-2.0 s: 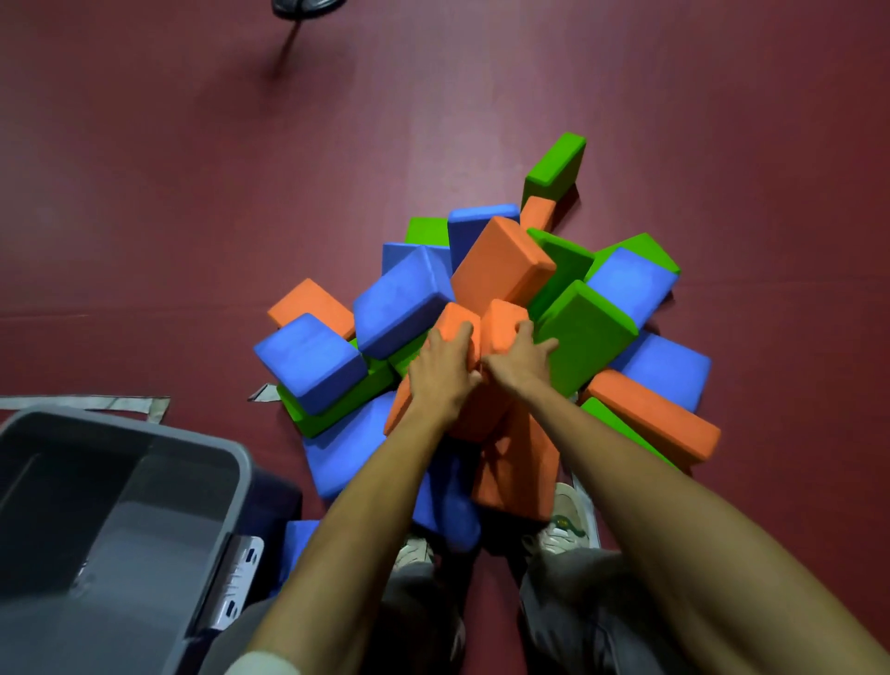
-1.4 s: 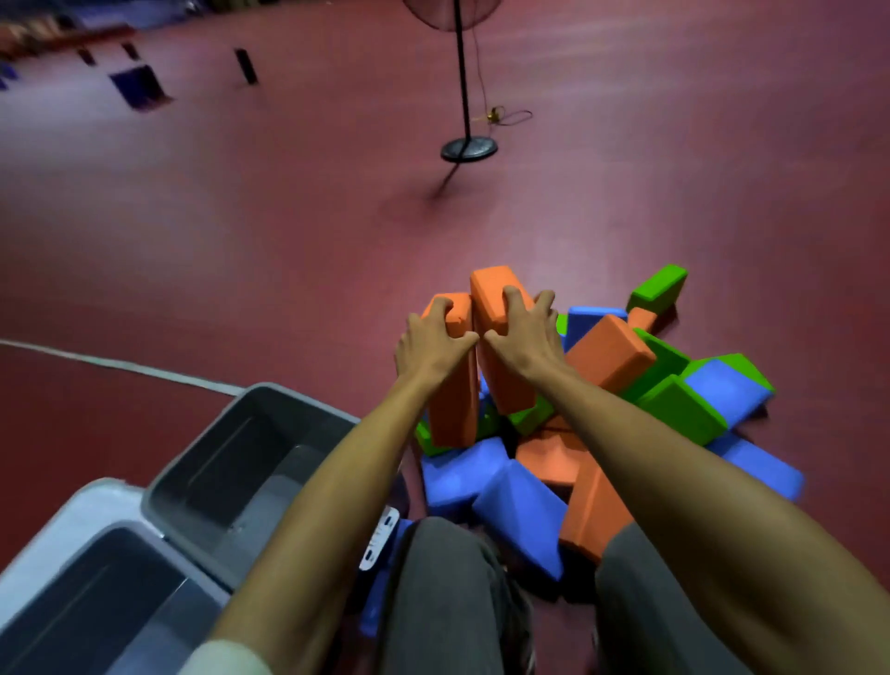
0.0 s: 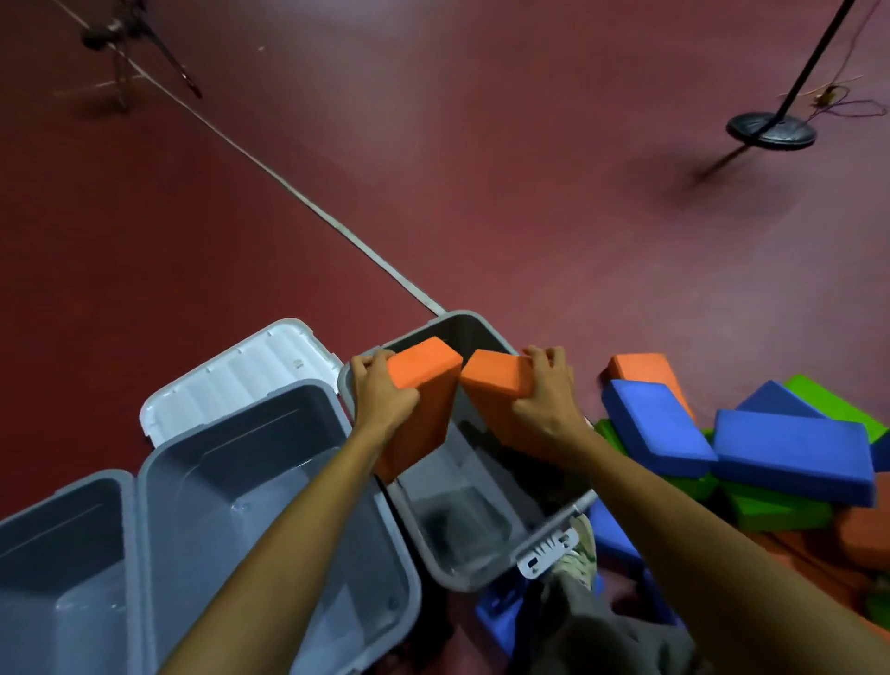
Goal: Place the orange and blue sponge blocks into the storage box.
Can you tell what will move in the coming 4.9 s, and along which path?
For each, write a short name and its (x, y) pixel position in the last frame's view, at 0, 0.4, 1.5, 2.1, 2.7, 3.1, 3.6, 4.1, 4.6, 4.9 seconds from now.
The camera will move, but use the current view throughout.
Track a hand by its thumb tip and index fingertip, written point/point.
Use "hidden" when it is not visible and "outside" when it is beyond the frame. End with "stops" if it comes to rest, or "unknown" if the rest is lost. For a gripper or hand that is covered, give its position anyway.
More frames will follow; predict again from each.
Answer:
orange sponge block: (420, 404) (412, 372) (393, 407) (395, 407) (393, 404) (397, 405) (394, 407) (391, 408) (409, 395) (392, 395)
orange sponge block: (509, 401) (507, 372) (449, 375) (449, 380) (448, 377) (444, 379) (443, 378) (440, 379) (445, 372) (445, 366)
left hand: (412, 398)/(397, 359) (393, 358)/(396, 315) (391, 415)/(368, 382) (390, 405)/(371, 374) (391, 400)/(365, 375) (394, 402)/(369, 376) (391, 407)/(368, 377) (392, 410)/(369, 378) (440, 378)/(411, 342) (451, 401)/(424, 368)
right hand: (509, 404)/(527, 358) (527, 333)/(519, 304) (474, 359)/(455, 329) (469, 365)/(451, 333) (468, 362)/(448, 331) (459, 353)/(448, 328) (457, 374)/(447, 335) (454, 373)/(444, 332) (468, 377)/(457, 330) (482, 401)/(467, 350)

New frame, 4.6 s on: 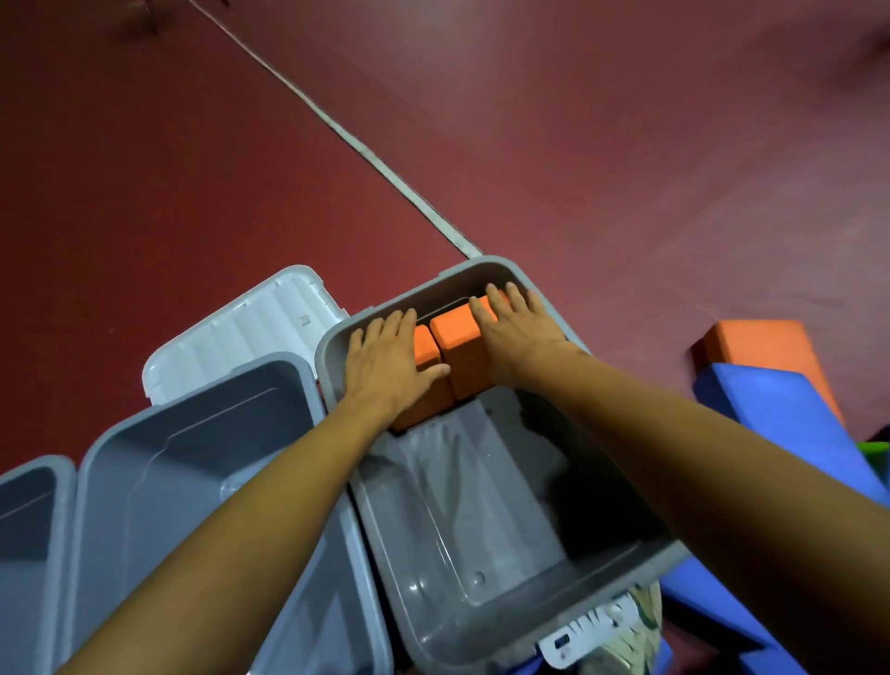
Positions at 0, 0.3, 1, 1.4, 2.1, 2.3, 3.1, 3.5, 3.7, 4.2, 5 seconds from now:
orange sponge block: (421, 369) (396, 363) stops
blue sponge block: (793, 418) (793, 418) (793, 418) (793, 418) (741, 422) (723, 422) (760, 424) (709, 322) (597, 317) (423, 372) (417, 389)
blue sponge block: hidden outside outside outside outside outside outside outside (808, 302) (555, 316) (490, 354)
left hand: (447, 362)/(409, 306) (452, 407)/(416, 351) outside/(815, 508) outside outside/(844, 457) (839, 464)/(748, 443) outside/(804, 381) outside (819, 396)/(782, 212) (463, 425)/(411, 308) (442, 403)/(410, 351)
right hand: (489, 361)/(477, 290) (501, 411)/(482, 327) outside outside outside outside outside outside outside (638, 387)/(611, 253) (527, 358)/(504, 295)

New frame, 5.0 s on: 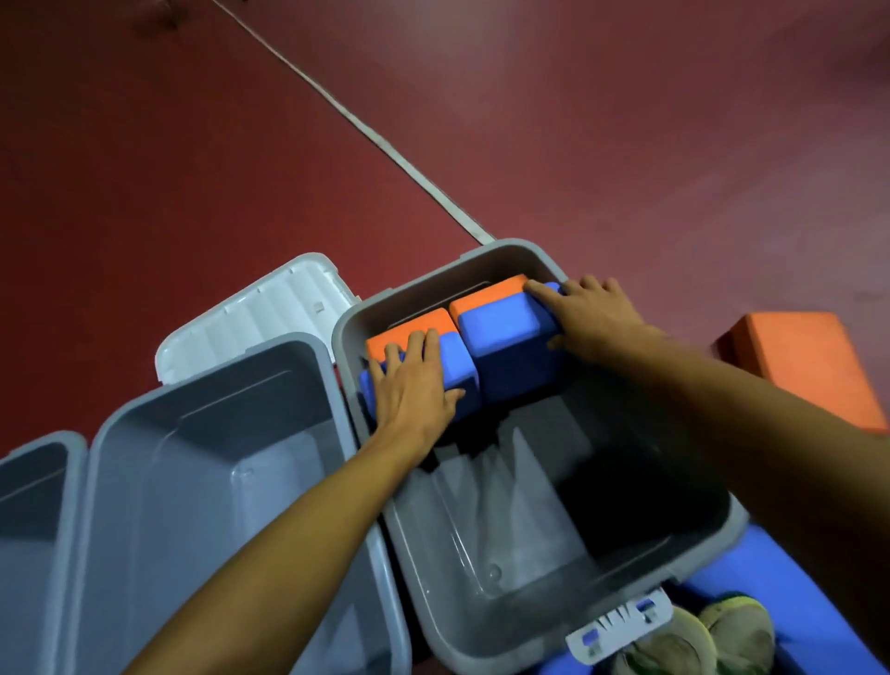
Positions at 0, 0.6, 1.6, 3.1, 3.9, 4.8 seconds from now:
blue sponge block: (434, 376) (440, 385) (420, 397) stops
green sponge block: (804, 491) (804, 491) (804, 491) (804, 491) (798, 469) (857, 462)
left hand: (464, 386)/(431, 332) (467, 390)/(444, 337) (531, 385)/(503, 342) outside (755, 503)/(819, 464) outside
right hand: (551, 342)/(529, 277) (551, 381)/(525, 343) (558, 427)/(551, 363) outside outside/(845, 630) outside

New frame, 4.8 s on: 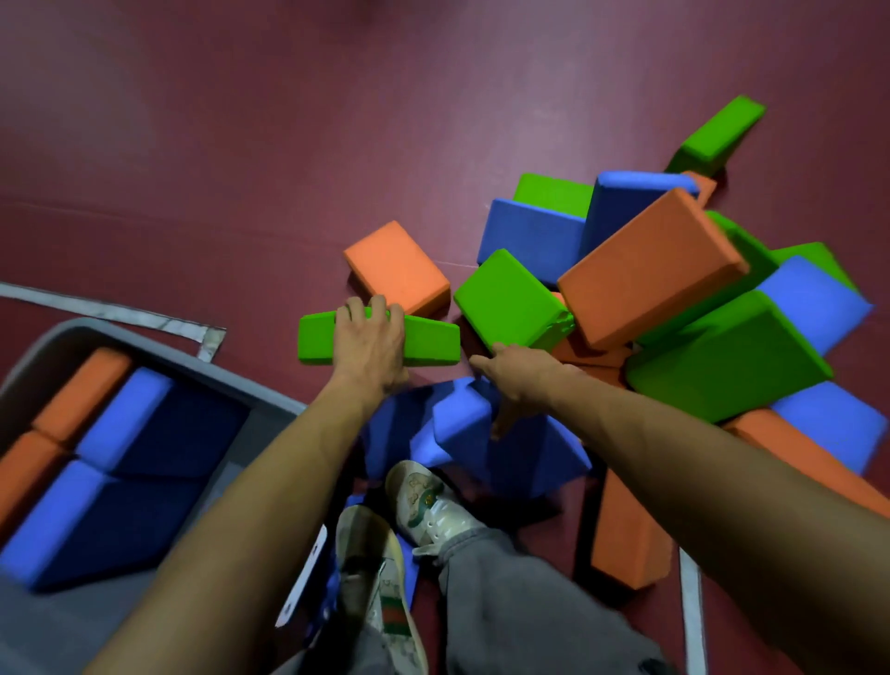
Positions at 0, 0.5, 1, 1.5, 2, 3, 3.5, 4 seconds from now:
green sponge block: (378, 340) (303, 283) outside outside outside (86, 540) (138, 532) (155, 518)
blue sponge block: (508, 438) (509, 356) (367, 367) outside (7, 461) (115, 444) (155, 448) (180, 442)
left hand: (398, 370)/(386, 326) (380, 319)/(362, 246) (124, 347)/(56, 216) outside outside (81, 546)/outside (139, 527)/(47, 471) (170, 508)/(116, 465)
right hand: (495, 443)/(476, 367) (511, 375)/(491, 269) (391, 377)/(336, 214) (82, 449)/outside (74, 446)/outside (148, 439)/(80, 380) (169, 441)/(115, 394) (195, 441)/(147, 402)

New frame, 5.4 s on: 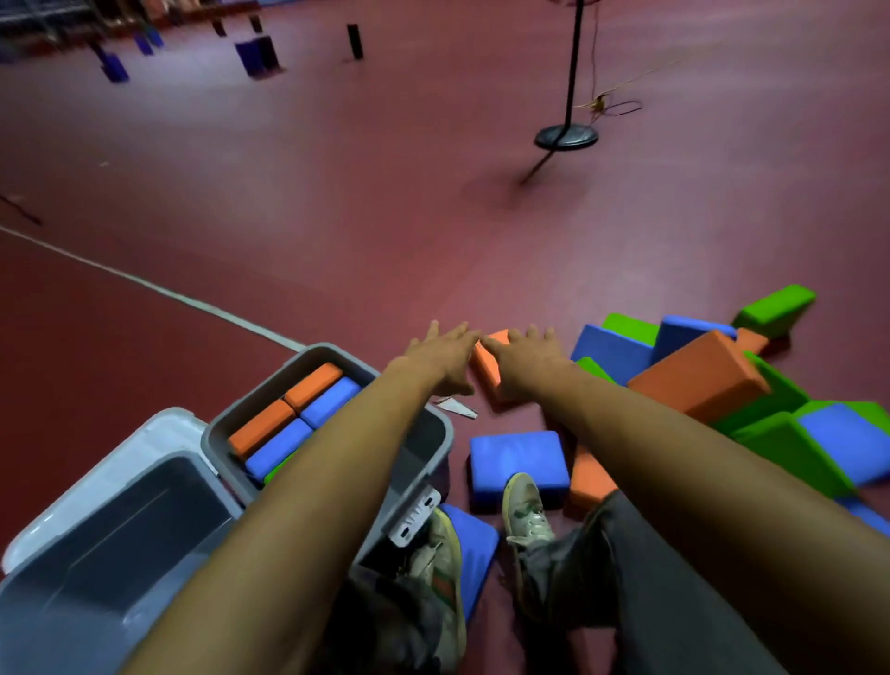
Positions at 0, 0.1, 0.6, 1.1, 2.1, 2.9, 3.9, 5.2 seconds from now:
green sponge block: (594, 369) (594, 369) (594, 369) (594, 369) (576, 399) (488, 290) (276, 416) (316, 492)
orange sponge block: (698, 377) (698, 377) (698, 377) (698, 377) (679, 412) (618, 309) (372, 367) (368, 441)
left hand: (471, 390)/(477, 328) (495, 386)/(505, 322) (621, 395)/(634, 349) (650, 414)/(648, 382) (613, 426)/(611, 389) (540, 309)/(549, 271) (294, 387)/(257, 293) (335, 479)/(316, 422)
right hand: (497, 377)/(486, 332) (524, 377)/(513, 337) (655, 410)/(665, 374) (682, 400)/(731, 379) (695, 390)/(745, 384) (629, 309)/(619, 251) (354, 342)/(327, 310) (362, 415)/(346, 400)

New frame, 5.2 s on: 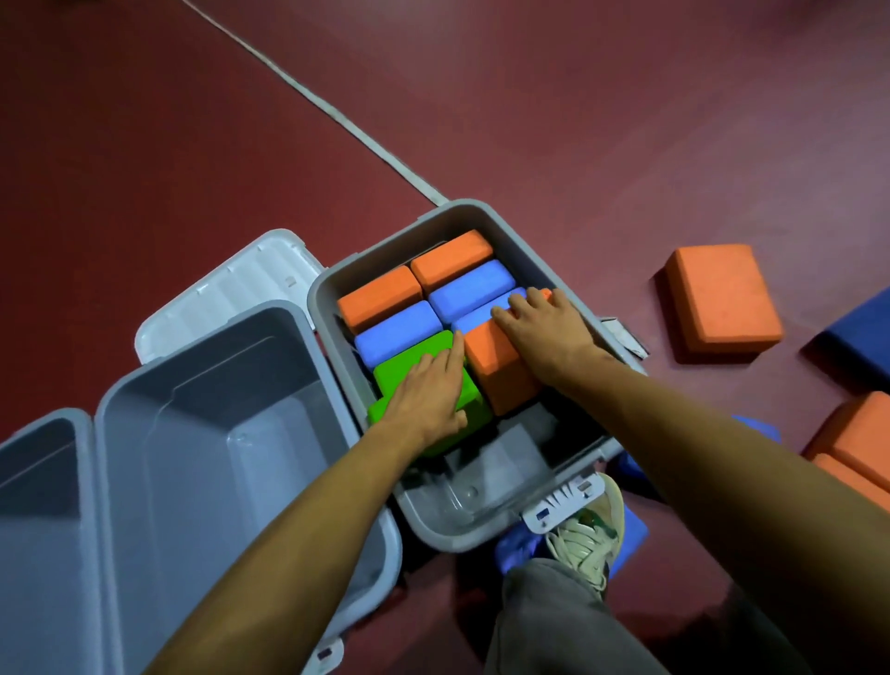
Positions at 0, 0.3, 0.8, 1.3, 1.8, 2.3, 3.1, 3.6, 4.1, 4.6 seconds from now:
green sponge block: (434, 413) (442, 408) (447, 399) (449, 401) (438, 412) stops
blue sponge block: (619, 536) (619, 536) (619, 536) (619, 536) (619, 536) (619, 536) (580, 558) (567, 562) (579, 552) (629, 539)
blue sponge block: (744, 434) (744, 434) (744, 434) (744, 434) (744, 434) (744, 434) (704, 447) (696, 445) (694, 443) (746, 431)
left hand: (465, 414)/(456, 329) (471, 414)/(470, 349) (488, 406)/(448, 335) (491, 410)/(449, 337) (606, 417)/(615, 338) (828, 503)/(844, 428) (641, 550)/(639, 498) (619, 569)/(609, 506) (622, 564)/(633, 499) (680, 556)/(673, 473)
right hand: (521, 337)/(501, 305) (514, 342)/(507, 326) (533, 366)/(520, 319) (530, 361)/(515, 315) (642, 412)/(630, 350) (830, 495)/(866, 431) (710, 463)/(779, 464) (705, 458)/(770, 463) (723, 456)/(772, 468) (742, 433)/(797, 437)

